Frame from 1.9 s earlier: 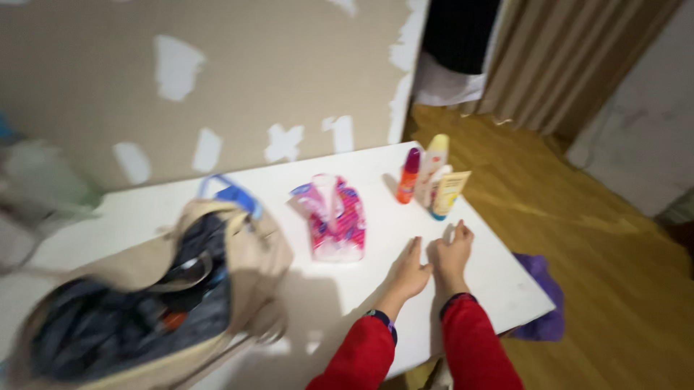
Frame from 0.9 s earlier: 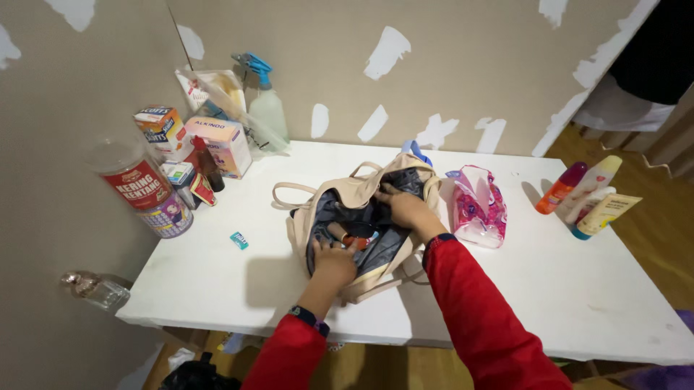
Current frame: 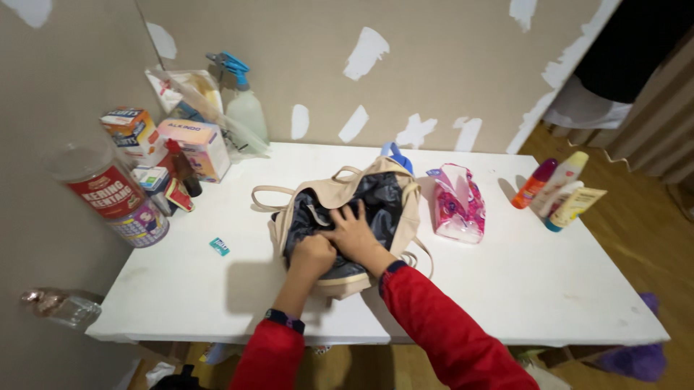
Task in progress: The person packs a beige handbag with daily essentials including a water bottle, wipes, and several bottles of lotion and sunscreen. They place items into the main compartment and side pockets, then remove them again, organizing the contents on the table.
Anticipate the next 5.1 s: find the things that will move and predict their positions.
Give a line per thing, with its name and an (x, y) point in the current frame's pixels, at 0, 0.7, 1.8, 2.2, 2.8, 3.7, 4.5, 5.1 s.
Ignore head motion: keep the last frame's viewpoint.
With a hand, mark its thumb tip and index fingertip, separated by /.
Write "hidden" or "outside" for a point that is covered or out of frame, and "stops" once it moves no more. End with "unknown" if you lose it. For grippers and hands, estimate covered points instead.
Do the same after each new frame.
beige handbag: (347, 225) (346, 225) (330, 222) (330, 222) (330, 222) (330, 222) (342, 222) (350, 224)
foundation bottle with orange cap: (328, 236) (330, 232) (396, 188) (489, 200) (539, 208) (541, 199) stops
left hand: (332, 248)/(328, 249) (324, 245)/(318, 223) (383, 185)/(390, 174) (485, 215)/(477, 192) (526, 220)/(526, 203) (520, 232)/(514, 220) (341, 240)/(335, 209) (353, 241)/(332, 208)
right hand: (329, 240)/(320, 232) (341, 244)/(345, 223) (412, 208)/(400, 193) (496, 219)/(494, 207) (538, 222)/(544, 213) (534, 227)/(537, 220) (372, 210)/(367, 196) (369, 207)/(367, 204)

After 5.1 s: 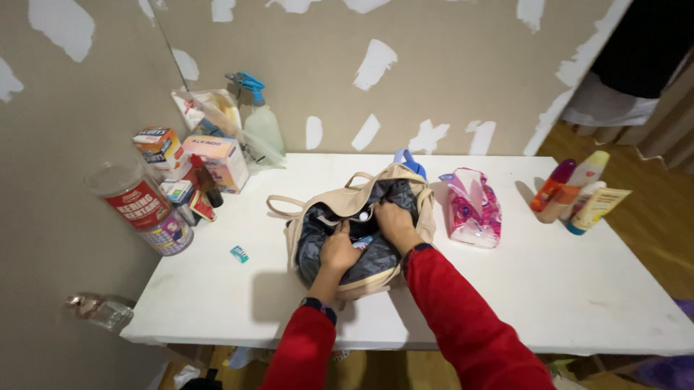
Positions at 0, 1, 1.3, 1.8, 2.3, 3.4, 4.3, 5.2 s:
beige handbag: (361, 230) (344, 227) (344, 227) (344, 227) (344, 227) (361, 230) (359, 234) (336, 239)
small dark jar with white lid: hidden (458, 216) (496, 212) (537, 226) (561, 225) (555, 219) stops
left hand: (365, 245)/(343, 214) (437, 203)/(462, 238) (486, 221)/(477, 208) (526, 235)/(523, 217) (555, 234)/(550, 214) (355, 264)/(346, 266) (354, 272)/(346, 260) (494, 266)/(489, 253)
right hand: (380, 212)/(378, 210) (477, 205)/(456, 199) (514, 201)/(493, 205) (546, 235)/(545, 226) (567, 234)/(569, 226) (381, 241)/(366, 233) (365, 250)/(368, 231) (544, 261)/(543, 255)

